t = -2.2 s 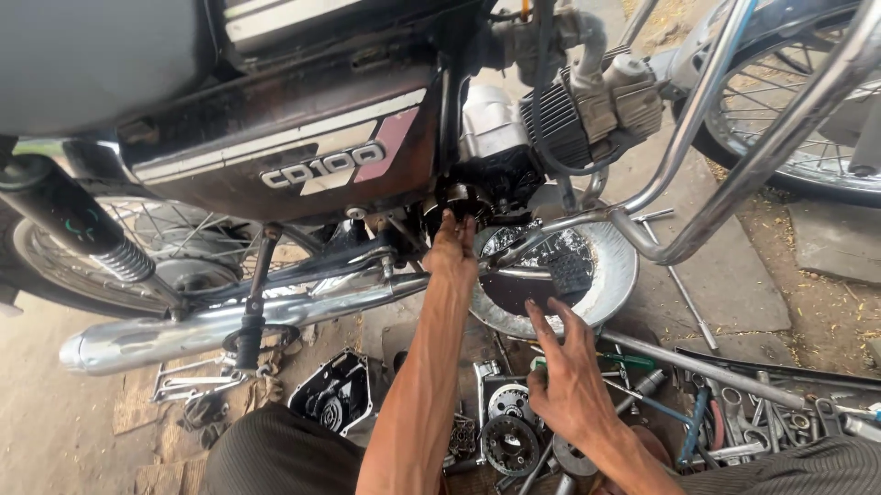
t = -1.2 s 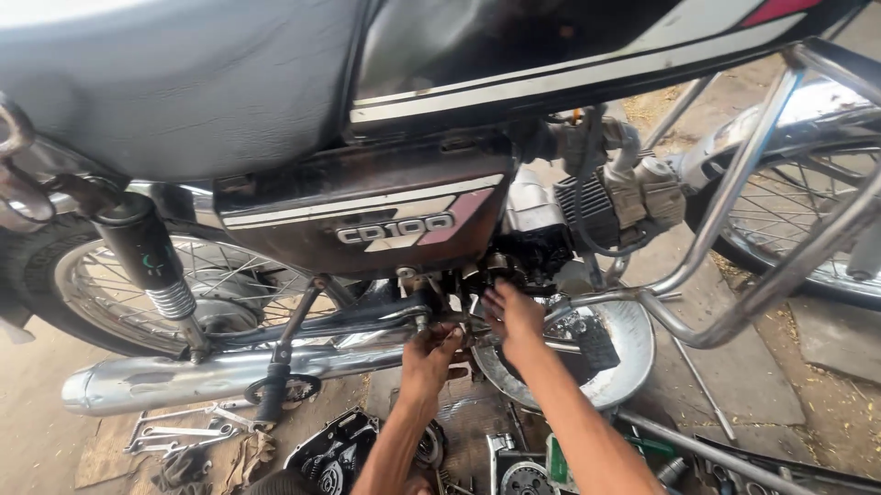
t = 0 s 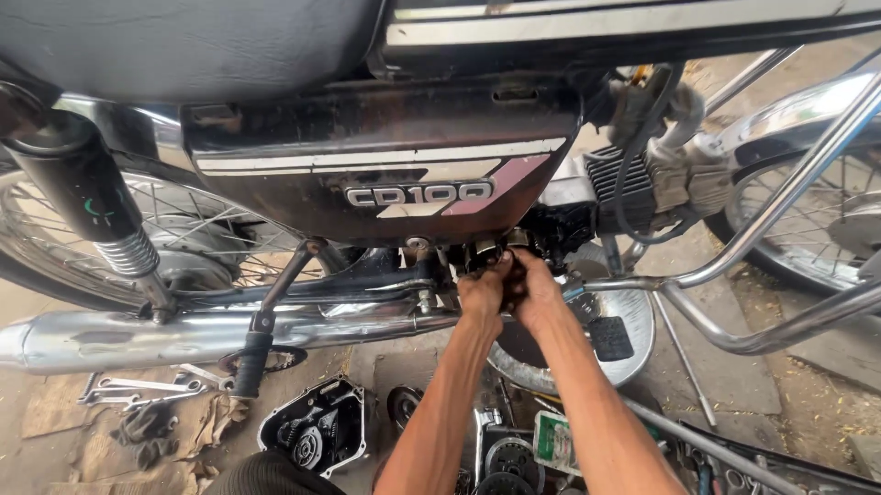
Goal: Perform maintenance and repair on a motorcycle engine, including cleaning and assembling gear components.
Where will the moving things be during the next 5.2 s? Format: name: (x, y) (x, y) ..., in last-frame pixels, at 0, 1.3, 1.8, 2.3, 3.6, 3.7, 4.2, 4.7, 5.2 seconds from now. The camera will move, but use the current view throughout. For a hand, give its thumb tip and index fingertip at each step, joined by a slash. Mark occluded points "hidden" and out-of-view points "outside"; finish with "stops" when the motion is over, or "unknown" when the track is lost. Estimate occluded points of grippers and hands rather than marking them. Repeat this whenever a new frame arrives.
left hand: (507, 257)/(507, 264) (501, 249)/(504, 262) (505, 251)/(503, 261) (503, 250)/(505, 259) (507, 260)/(510, 273) (510, 283)/(509, 294) (454, 409)/(442, 398) (447, 442)/(441, 425) (482, 475)/(466, 451)
right hand: (512, 251)/(508, 259) (509, 243)/(513, 255) (511, 245)/(511, 255) (513, 246)/(512, 253) (519, 243)/(510, 260) (527, 262)/(515, 278) (601, 418)/(605, 398) (556, 480)/(552, 448) (576, 460)/(575, 435)

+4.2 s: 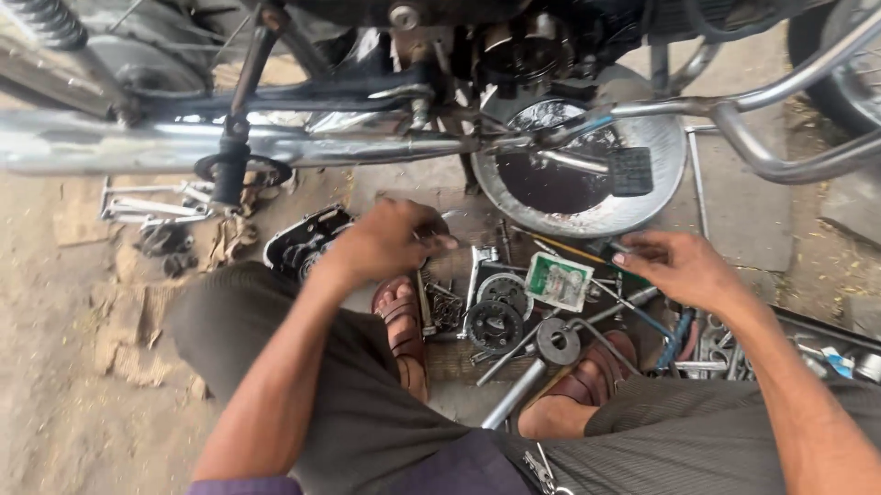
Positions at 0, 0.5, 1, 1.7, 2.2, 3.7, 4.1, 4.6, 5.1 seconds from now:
round metal oil basin: (578, 154) (578, 154) (578, 154) (578, 154) (578, 154) (578, 154) (560, 156) (563, 153) (583, 135)
left hand: (456, 243)/(443, 232) (446, 278)/(442, 263) (481, 310)/(466, 289) (462, 307)/(455, 281) (467, 309)/(446, 287) (452, 293)/(445, 267) (446, 303)/(439, 278) (444, 310)/(434, 287) (442, 312)/(433, 289)
right hand: (616, 264)/(623, 247) (554, 320)/(554, 292) (572, 306)/(576, 285) (554, 318)/(562, 298) (556, 317)/(565, 297) (642, 250)/(656, 226) (578, 221)/(576, 240) (578, 228)/(575, 231) (610, 206)/(605, 211)

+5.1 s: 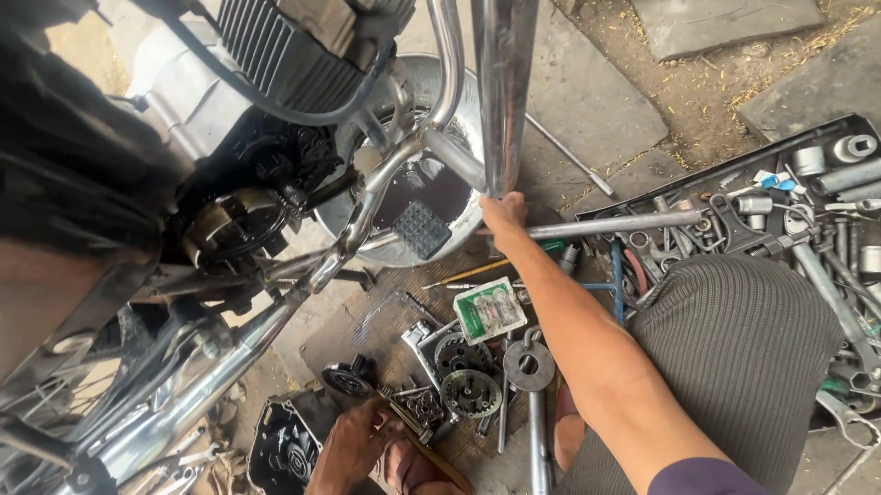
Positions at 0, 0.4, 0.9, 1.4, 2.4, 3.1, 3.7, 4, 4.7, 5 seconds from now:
round metal oil basin: (410, 165) (412, 165) (411, 166) (412, 169) (402, 177) (402, 177) (402, 177) (402, 184) stops
left hand: (400, 423)/(385, 402) (404, 420)/(390, 400) (407, 419)/(392, 398) (407, 419)/(393, 398) (390, 419)/(374, 396) (393, 413)/(375, 397) stops
right hand: (482, 198)/(485, 203) (486, 200)/(487, 205) (489, 195)/(486, 208) (475, 200)/(479, 209) (512, 158)/(521, 164) (536, 182)/(548, 152) (469, 217)/(468, 225) (481, 208)/(480, 219) (489, 204)/(494, 214) (494, 206)/(498, 215)

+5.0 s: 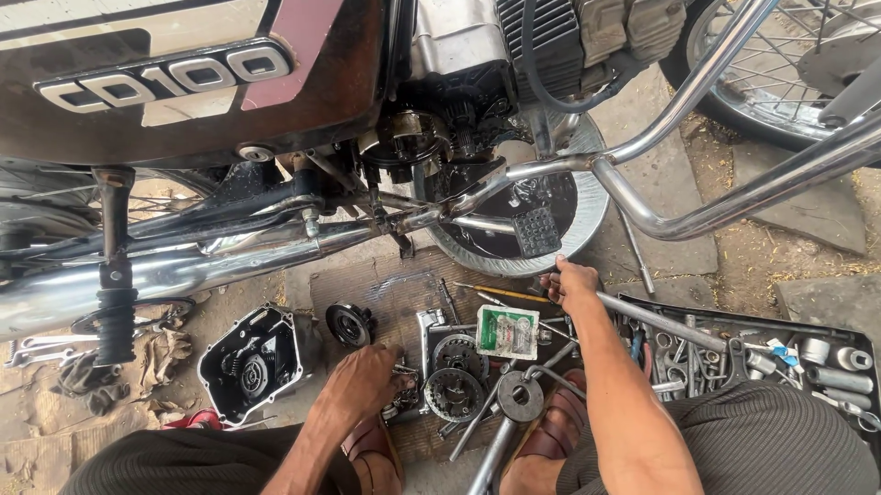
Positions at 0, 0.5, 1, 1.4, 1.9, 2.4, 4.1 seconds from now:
left hand: (411, 384)/(391, 364) (412, 385)/(392, 366) (415, 383)/(397, 364) (417, 388)/(398, 363) (413, 387)/(397, 354) (404, 387)/(393, 353) (353, 368)/(355, 340)
right hand: (558, 258)/(557, 268) (559, 259)/(557, 270) (554, 252)/(551, 263) (626, 211)/(629, 219) (690, 247)/(702, 234) (724, 259)/(729, 254) (684, 246)/(692, 245)

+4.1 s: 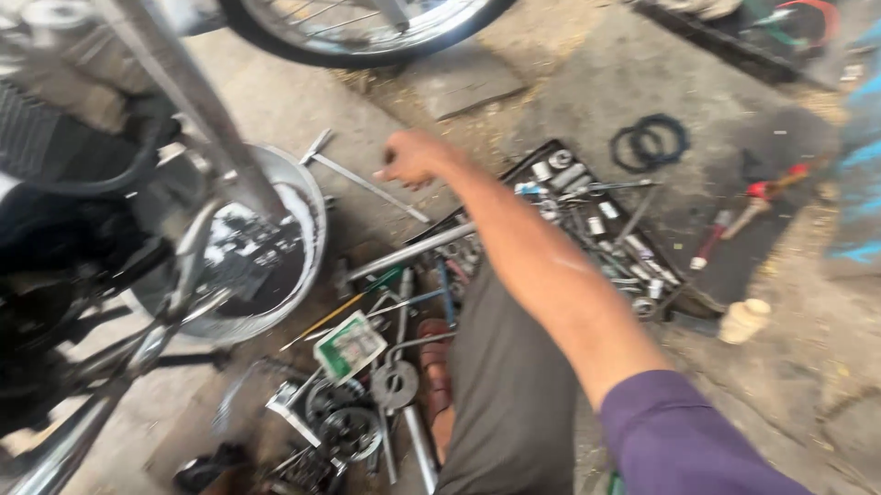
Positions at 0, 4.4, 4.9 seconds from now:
left hand: (258, 491)/(245, 466) (298, 463)/(275, 475) (282, 487)/(260, 490)

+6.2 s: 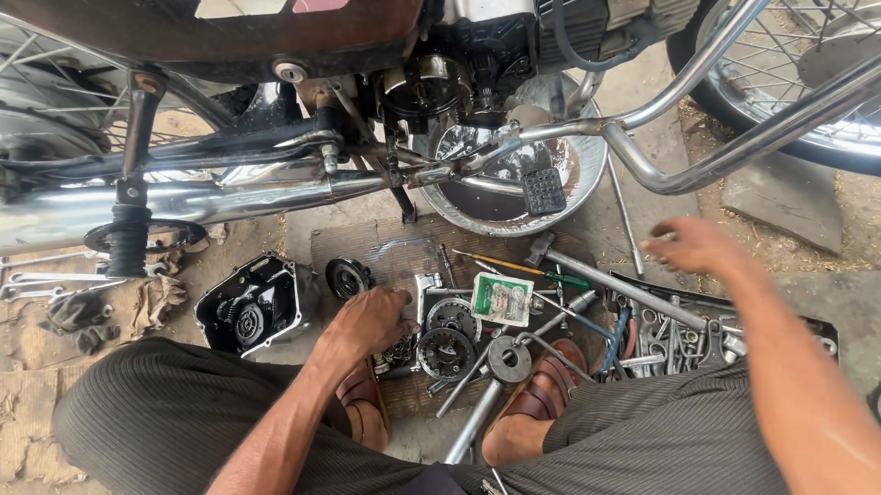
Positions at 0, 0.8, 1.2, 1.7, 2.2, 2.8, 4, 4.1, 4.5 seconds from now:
green-handled screwdriver with yellow shaft: (526, 268) (526, 268) (512, 279) (383, 273) (368, 294) (325, 296) (324, 293) (327, 293) (343, 296)
left hand: (417, 331)/(400, 312) (409, 330)/(395, 314) (410, 329)/(391, 315) (392, 265)/(394, 272) (352, 258)/(375, 268) (297, 254)/(329, 256) (297, 252)/(328, 255) (296, 252)/(329, 255) (310, 254)/(338, 260)
right hand: (641, 246)/(652, 237) (551, 282)/(548, 272) (528, 296)/(542, 280) (426, 317)/(433, 280) (427, 281)/(437, 270) (483, 309)/(487, 299) (485, 318)/(488, 306) stops

